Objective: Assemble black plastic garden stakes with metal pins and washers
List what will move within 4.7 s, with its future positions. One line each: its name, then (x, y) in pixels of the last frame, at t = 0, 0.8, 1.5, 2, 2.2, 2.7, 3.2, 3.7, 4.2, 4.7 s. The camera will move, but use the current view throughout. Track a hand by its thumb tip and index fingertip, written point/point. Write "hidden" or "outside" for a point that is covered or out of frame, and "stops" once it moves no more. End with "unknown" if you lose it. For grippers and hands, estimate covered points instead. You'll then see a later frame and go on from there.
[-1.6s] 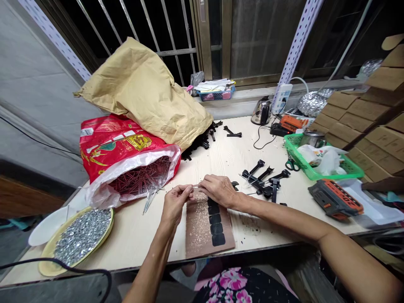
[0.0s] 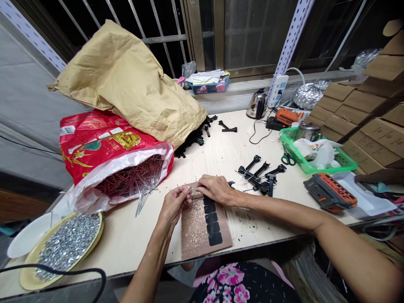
black plastic stake with metal pin: (215, 186) (216, 185) (217, 184) (217, 186) (217, 188) (221, 187) (229, 183) (229, 181) (229, 206) (239, 190)
right hand: (198, 189)/(201, 188) (199, 187)/(202, 187) (200, 187)/(203, 186) (201, 187)/(203, 188) (200, 189)/(203, 188) (206, 187)/(207, 189) (215, 190)/(218, 192) (218, 193)/(220, 198) (217, 202)/(222, 207) (226, 186)/(228, 189)

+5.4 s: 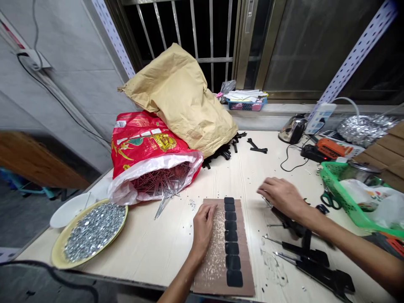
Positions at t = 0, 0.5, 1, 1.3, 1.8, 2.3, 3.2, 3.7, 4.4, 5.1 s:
bunch of black plastic stakes: hidden hidden hidden hidden hidden (212, 183) (222, 180) (208, 178) (213, 175) (193, 184)
left hand: (215, 207)/(219, 208) (214, 206)/(218, 207) (215, 206)/(218, 206) (216, 206)/(219, 207) (219, 196)/(219, 198) (215, 178)/(215, 178) (231, 180)/(230, 176) (221, 178)/(217, 172) (225, 179)/(221, 175) (212, 189)/(205, 179)
right hand: (260, 191)/(261, 192) (196, 162)/(196, 154) (205, 161)/(207, 154) (216, 172)/(216, 164) (226, 170)/(230, 170) (220, 182)/(221, 175) (232, 179)/(229, 175) (235, 160)/(233, 160) (239, 167)/(234, 162) (211, 190)/(206, 186)

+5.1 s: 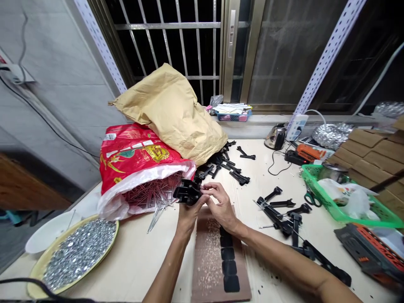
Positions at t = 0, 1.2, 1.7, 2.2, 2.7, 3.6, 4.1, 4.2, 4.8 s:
bunch of black plastic stakes: (188, 193) (117, 254) (123, 258) (141, 247) (113, 268) (118, 254) (123, 252) (121, 252) (115, 251)
thin metal pin: hidden hidden (154, 217) (136, 230) hidden hidden hidden hidden hidden
thin metal pin: hidden hidden hidden hidden hidden (155, 219) (128, 226) (130, 225) hidden
left hand: (206, 196)/(200, 188) (142, 250)/(136, 248) (143, 254)/(136, 251) (153, 253)/(148, 250) (141, 261)/(138, 261) (139, 255)/(140, 247) (143, 255)/(142, 245) (144, 254)/(142, 246) (141, 249)/(140, 241)
right hand: (205, 197)/(201, 193) (165, 206)/(162, 208) (163, 203)/(162, 205) (141, 224)/(134, 230) (156, 216)/(159, 219) (154, 209)/(149, 203) (127, 235)/(131, 233) (127, 237)/(133, 234) (180, 221)/(182, 225)

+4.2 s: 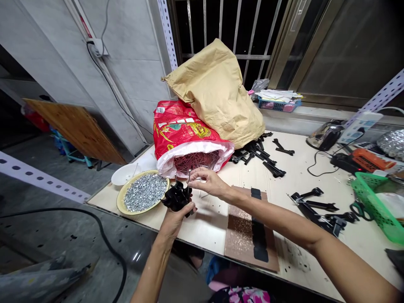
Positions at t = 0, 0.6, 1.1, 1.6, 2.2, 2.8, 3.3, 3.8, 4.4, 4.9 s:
bunch of black plastic stakes: (177, 197) (175, 195) (185, 191) (176, 193) (187, 190) (189, 191) (185, 189) (183, 185) (197, 179) (204, 175)
thin metal pin: hidden (205, 194) (201, 187) hidden hidden hidden hidden hidden hidden hidden
thin metal pin: hidden hidden hidden (200, 185) (204, 160) hidden hidden hidden hidden hidden
left hand: (195, 203)/(190, 198) (194, 199)/(189, 193) (198, 199)/(194, 201) (192, 197)/(187, 193) (197, 196)/(191, 195) (195, 198)/(191, 193) (192, 197)/(187, 198) (192, 193)/(187, 195) (210, 187)/(204, 184) (222, 186)/(216, 183)
right hand: (188, 186)/(190, 186) (215, 190)/(216, 194) (203, 180)/(203, 179) (197, 177)/(204, 179) (204, 165)/(203, 151) (191, 175)/(188, 170) (203, 170)/(206, 171) (208, 162)/(204, 162) (217, 168)/(211, 140) (245, 171)/(239, 164)

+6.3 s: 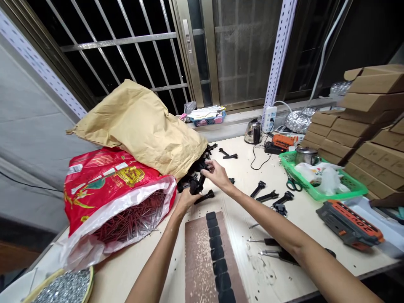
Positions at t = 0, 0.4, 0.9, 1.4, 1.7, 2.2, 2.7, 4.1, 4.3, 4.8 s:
bunch of black plastic stakes: (198, 187) (208, 200) stops
black plastic stake with metal pin: hidden hidden hidden (200, 216) (199, 218) (201, 225) (210, 222) (223, 224) (224, 224) (238, 214)
left hand: (200, 195)/(200, 192) (215, 206)/(207, 187) (185, 210)/(189, 209) (174, 233)/(177, 228) (173, 232)/(174, 234) (172, 231)/(173, 230) (182, 231)/(181, 226) (199, 225)/(198, 223) (201, 224)/(200, 223) (202, 231)/(199, 221)
right hand: (203, 171)/(205, 164) (225, 161)/(227, 159) (188, 214)/(176, 206) (198, 223)/(198, 220) (195, 224)/(192, 223) (186, 233)/(180, 230) (195, 228)/(193, 226) (207, 225)/(207, 225) (208, 226)/(207, 225) (225, 214)/(225, 215)

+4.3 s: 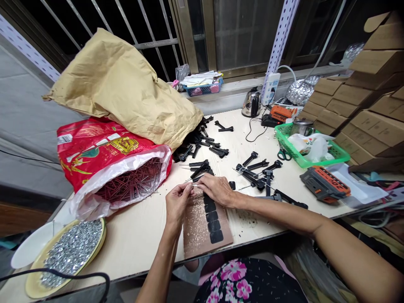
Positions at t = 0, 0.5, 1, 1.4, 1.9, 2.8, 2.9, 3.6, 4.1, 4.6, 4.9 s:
black plastic stake with metal pin: (213, 185) (227, 178) (228, 180) (231, 204) (236, 197) (227, 199) (228, 197) hidden hidden hidden hidden
black plastic stake with metal pin: hidden hidden hidden hidden hidden hidden hidden hidden (197, 171) (201, 181) (205, 181)
left hand: (193, 185)/(192, 184) (194, 191)/(192, 184) (192, 191)/(192, 187) (191, 191)/(192, 188) (190, 192)/(191, 188) (189, 192)/(191, 189) (190, 192)/(191, 189) (164, 197)/(167, 193) (170, 194)/(174, 194) (176, 186)/(177, 186) (181, 185)/(181, 185)
right hand: (199, 186)/(198, 186) (216, 178)/(216, 179) (218, 188)/(221, 192) (217, 198)/(221, 203) (224, 199)/(226, 200) (215, 198)/(218, 201) (215, 199)/(219, 201) (188, 181)/(191, 181) (186, 175)/(180, 174) (186, 185)/(185, 184) (190, 184)/(189, 184)

